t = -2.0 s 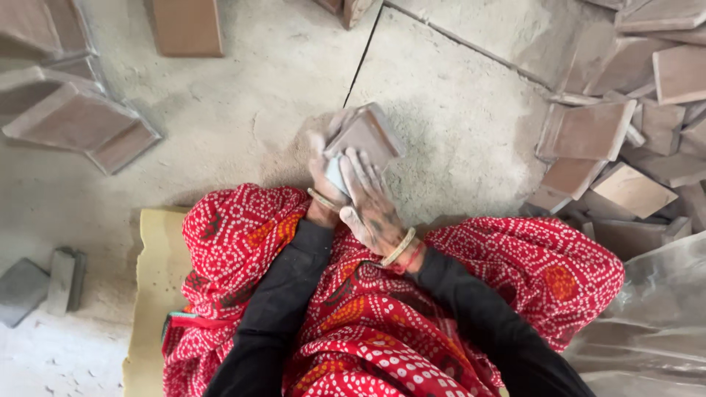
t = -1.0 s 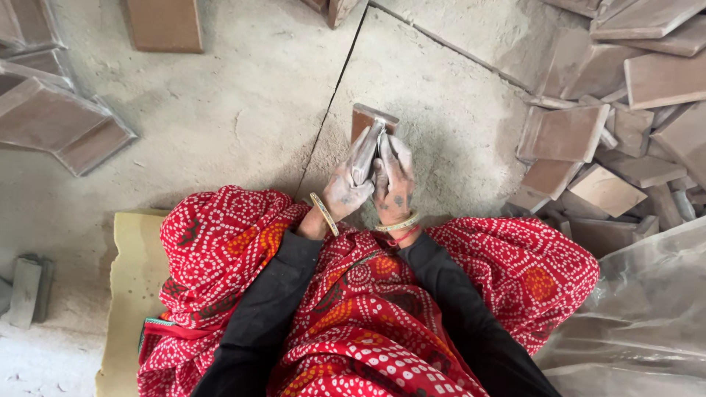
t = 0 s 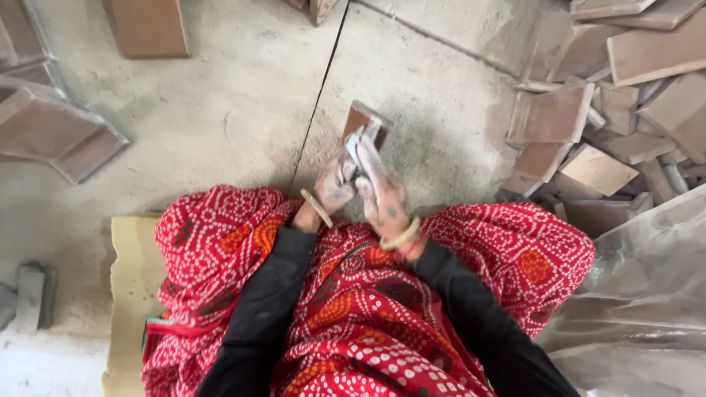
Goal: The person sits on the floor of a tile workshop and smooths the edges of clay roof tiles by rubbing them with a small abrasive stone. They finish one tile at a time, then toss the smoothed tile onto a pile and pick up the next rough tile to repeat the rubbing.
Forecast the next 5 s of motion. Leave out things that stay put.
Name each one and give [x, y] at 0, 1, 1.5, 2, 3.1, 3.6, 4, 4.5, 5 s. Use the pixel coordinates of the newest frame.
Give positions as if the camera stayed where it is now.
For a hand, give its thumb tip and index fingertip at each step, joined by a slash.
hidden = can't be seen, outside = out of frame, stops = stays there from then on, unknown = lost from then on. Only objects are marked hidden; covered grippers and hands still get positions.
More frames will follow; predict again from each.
brown clay tile with raised lip: [362, 132] [362, 136] [338, 140] [344, 140] [343, 140] [324, 154] [326, 151] [337, 144] [339, 143]
pale blue-white abrasive piece: [355, 147] [343, 155] [364, 154] [384, 157] [389, 174] [358, 142] [361, 132] [364, 105] [370, 141]
left hand: [365, 173]/[367, 153] [355, 180]/[360, 143] [338, 131]/[329, 116] [347, 138]/[337, 111] [337, 149]/[331, 117] [325, 128]/[310, 131] [332, 125]/[303, 123] [336, 126]/[311, 112] [342, 125]/[311, 105]
right hand: [370, 170]/[372, 139] [354, 176]/[358, 139] [371, 181]/[367, 154] [379, 168]/[395, 147] [384, 184]/[393, 162] [361, 153]/[373, 132] [371, 147]/[357, 125] [370, 124]/[378, 88] [378, 152]/[380, 129]

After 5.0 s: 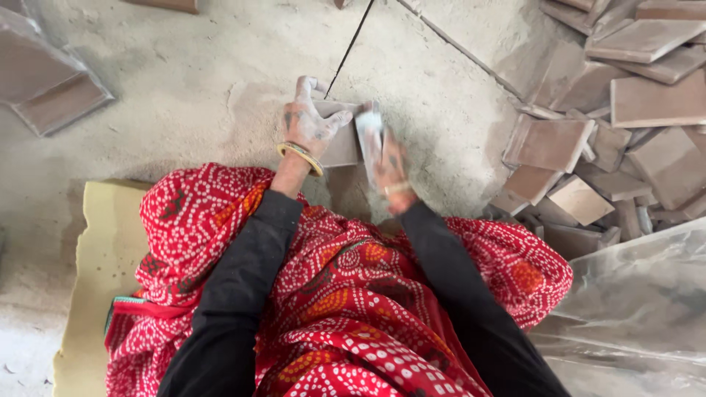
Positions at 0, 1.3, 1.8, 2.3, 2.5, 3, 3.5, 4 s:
brown clay tile with raised lip: [340, 135] [340, 139] [345, 134] [363, 133] [373, 121] [373, 133] [370, 132] [346, 136]
pale blue-white abrasive piece: [370, 137] [374, 113] [373, 88] [398, 165] [399, 173] [401, 190] [377, 89] [396, 162]
left hand: [346, 117]/[317, 90] [346, 113]/[324, 89] [347, 113]/[325, 83] [360, 109]/[346, 82] [370, 121]/[372, 99] [366, 120]/[362, 104] [362, 124]/[360, 109] [347, 114]/[320, 94]
right hand: [375, 149]/[380, 126] [378, 134]/[380, 108] [382, 99]/[387, 72] [397, 172]/[413, 155] [389, 135]/[409, 107] [401, 190]/[417, 178] [382, 91]/[400, 76] [395, 163]/[400, 161]

